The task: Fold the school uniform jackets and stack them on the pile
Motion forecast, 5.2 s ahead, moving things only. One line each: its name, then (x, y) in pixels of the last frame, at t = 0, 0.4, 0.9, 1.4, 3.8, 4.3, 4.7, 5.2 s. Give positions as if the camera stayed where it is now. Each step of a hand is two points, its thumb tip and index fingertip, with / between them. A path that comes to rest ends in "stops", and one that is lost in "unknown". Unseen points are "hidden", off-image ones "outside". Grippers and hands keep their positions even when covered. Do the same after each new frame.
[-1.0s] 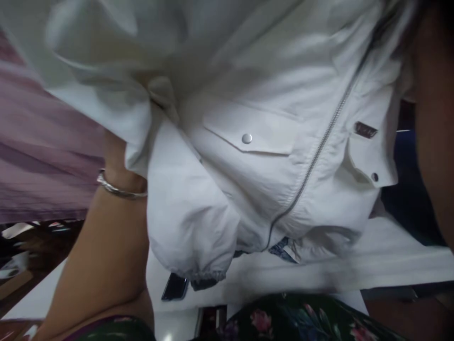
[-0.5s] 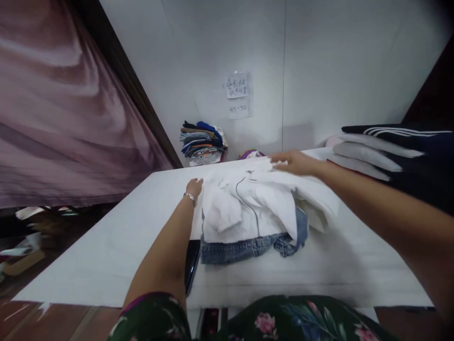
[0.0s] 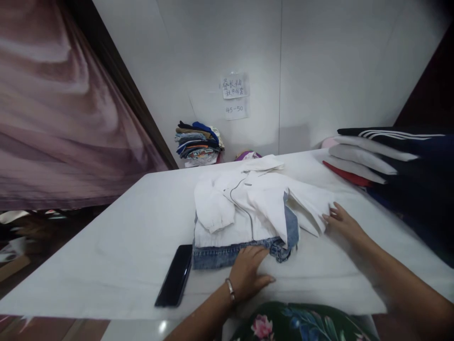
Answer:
white jacket with denim hem: (247, 210) (246, 211) (250, 208) (261, 216) (280, 219) (280, 228) (277, 227) (276, 226)
left hand: (274, 281)/(271, 253) (272, 251)/(270, 232) (258, 236)/(265, 228) (259, 255)/(273, 239) (225, 228)/(215, 218) (228, 260)/(211, 240) (222, 275)/(215, 250) (229, 243)/(215, 229)
right hand: (325, 215)/(333, 201) (317, 200)/(314, 196) (304, 219)/(300, 203) (319, 224)/(311, 205) (341, 222)/(340, 207) (363, 245)/(359, 227) (368, 253)/(357, 237) (310, 252)/(303, 236)

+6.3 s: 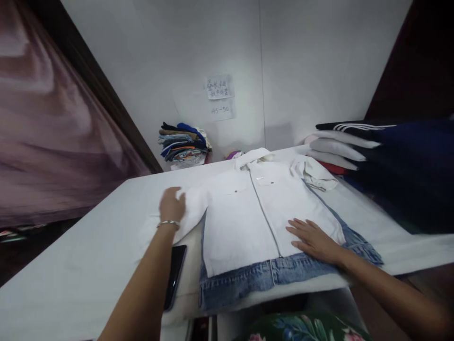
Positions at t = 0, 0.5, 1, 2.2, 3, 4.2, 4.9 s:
white jacket with denim hem: (264, 218) (264, 218) (265, 218) (275, 218) (264, 213) (250, 223) (256, 216)
left hand: (183, 195)/(182, 189) (253, 216)/(248, 206) unknown

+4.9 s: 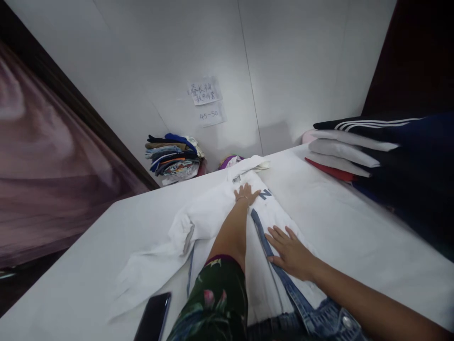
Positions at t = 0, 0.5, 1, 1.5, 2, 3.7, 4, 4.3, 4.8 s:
white jacket with denim hem: (254, 242) (248, 240) (249, 238) (245, 237) (250, 241) (267, 303) (261, 277) (259, 268) (263, 254)
left hand: (260, 190)/(253, 184) (252, 182)/(249, 184) (253, 169)/(249, 170) (246, 168)/(244, 170) (264, 194)/(261, 187) (359, 290)/(342, 265) (295, 255)/(290, 241) (263, 219)/(257, 211) (271, 200)/(262, 192)

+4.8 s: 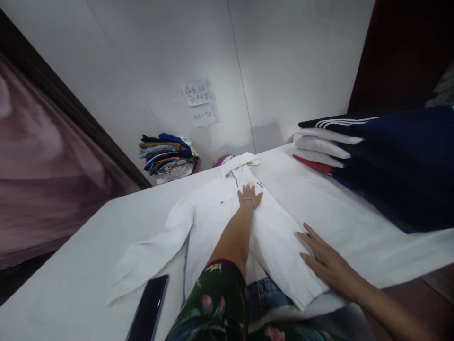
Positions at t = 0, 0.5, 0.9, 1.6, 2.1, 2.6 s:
white jacket with denim hem: (252, 235) (249, 233) (244, 238) (244, 238) (246, 241) (245, 242)
left hand: (262, 192)/(253, 186) (257, 189)/(251, 185) (226, 209)/(224, 205) (207, 230)/(207, 225) (206, 276)/(198, 264) (211, 280)/(202, 262)
right hand: (304, 254)/(298, 232) (289, 267)/(279, 245) (298, 224)/(297, 211) (288, 212)/(288, 199) (319, 224)/(318, 209) (320, 269)/(308, 255)

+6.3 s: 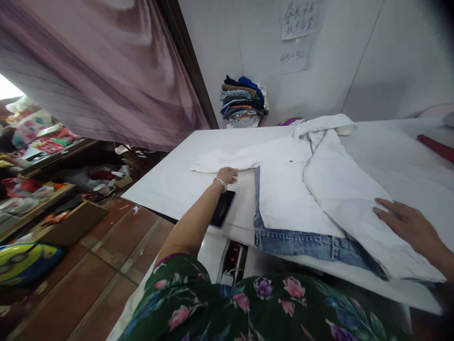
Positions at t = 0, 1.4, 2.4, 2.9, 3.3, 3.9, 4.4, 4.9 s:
white jacket with denim hem: (309, 194) (306, 192) (301, 192) (305, 197) (308, 190) (325, 188) (334, 187) (333, 190)
left hand: (238, 168)/(236, 172) (248, 184)/(242, 185) (198, 144)/(197, 144) (299, 155)/(307, 143) (257, 203)/(249, 191) (309, 207)/(307, 196) (346, 199)/(341, 198) (339, 209)/(325, 195)
right hand: (377, 210)/(375, 203) (354, 196)/(348, 181) (321, 199)/(319, 188) (292, 111)/(288, 113) (341, 58)/(319, 67) outside outside (372, 84)/(364, 87)

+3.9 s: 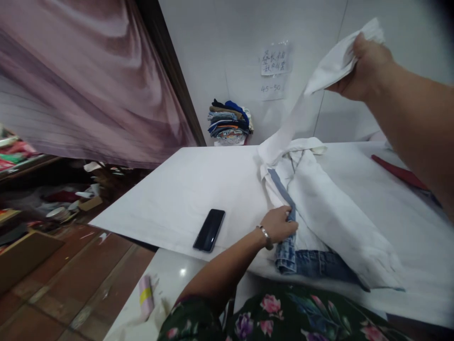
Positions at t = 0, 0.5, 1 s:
left hand: (296, 224)/(294, 213) (327, 214)/(323, 213) (322, 224)/(310, 210)
right hand: (371, 56)/(341, 66) (402, 63)/(377, 74) (332, 126)/(328, 126)

